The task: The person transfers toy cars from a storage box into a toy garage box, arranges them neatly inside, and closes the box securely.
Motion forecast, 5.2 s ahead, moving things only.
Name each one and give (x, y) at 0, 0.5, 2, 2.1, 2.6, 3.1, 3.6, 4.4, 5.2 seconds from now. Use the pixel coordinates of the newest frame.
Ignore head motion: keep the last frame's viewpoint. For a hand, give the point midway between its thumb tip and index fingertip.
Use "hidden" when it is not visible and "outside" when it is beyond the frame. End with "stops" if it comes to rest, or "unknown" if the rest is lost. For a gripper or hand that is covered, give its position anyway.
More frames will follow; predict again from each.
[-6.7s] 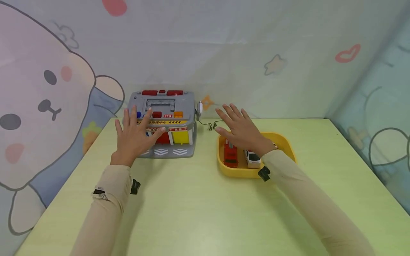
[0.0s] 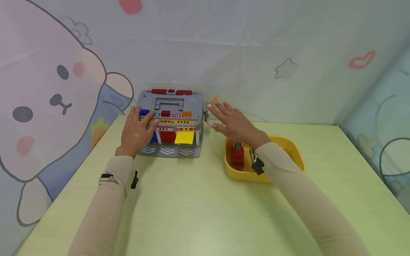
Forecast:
right hand: (209, 117) (221, 124) (249, 153) (249, 154) (250, 157) stops

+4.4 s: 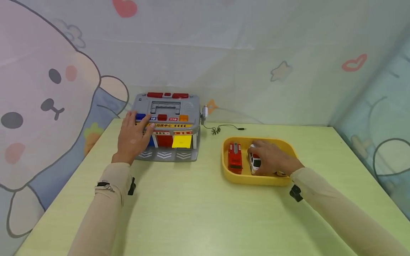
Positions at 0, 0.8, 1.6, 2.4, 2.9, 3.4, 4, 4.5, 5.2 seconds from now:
white toy ambulance: (254, 159) (254, 159) (252, 152) (238, 155) (230, 156) (213, 159) (201, 167) (196, 171) (191, 166)
right hand: (245, 161) (244, 160) (242, 154) (230, 157) (222, 160) (206, 165) (194, 174) (190, 176) (184, 168)

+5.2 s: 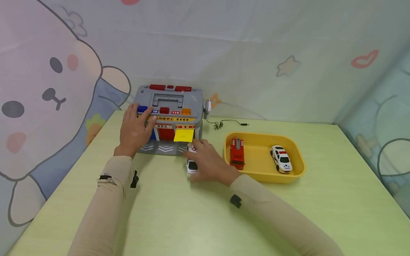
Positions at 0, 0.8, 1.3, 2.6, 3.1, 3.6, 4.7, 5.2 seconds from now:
white toy ambulance: (192, 161) (186, 158) (185, 155) (182, 150) (183, 148) (183, 146) stops
right hand: (186, 163) (181, 158) (181, 156) (180, 145) (184, 144) (184, 150) (181, 157) (181, 157)

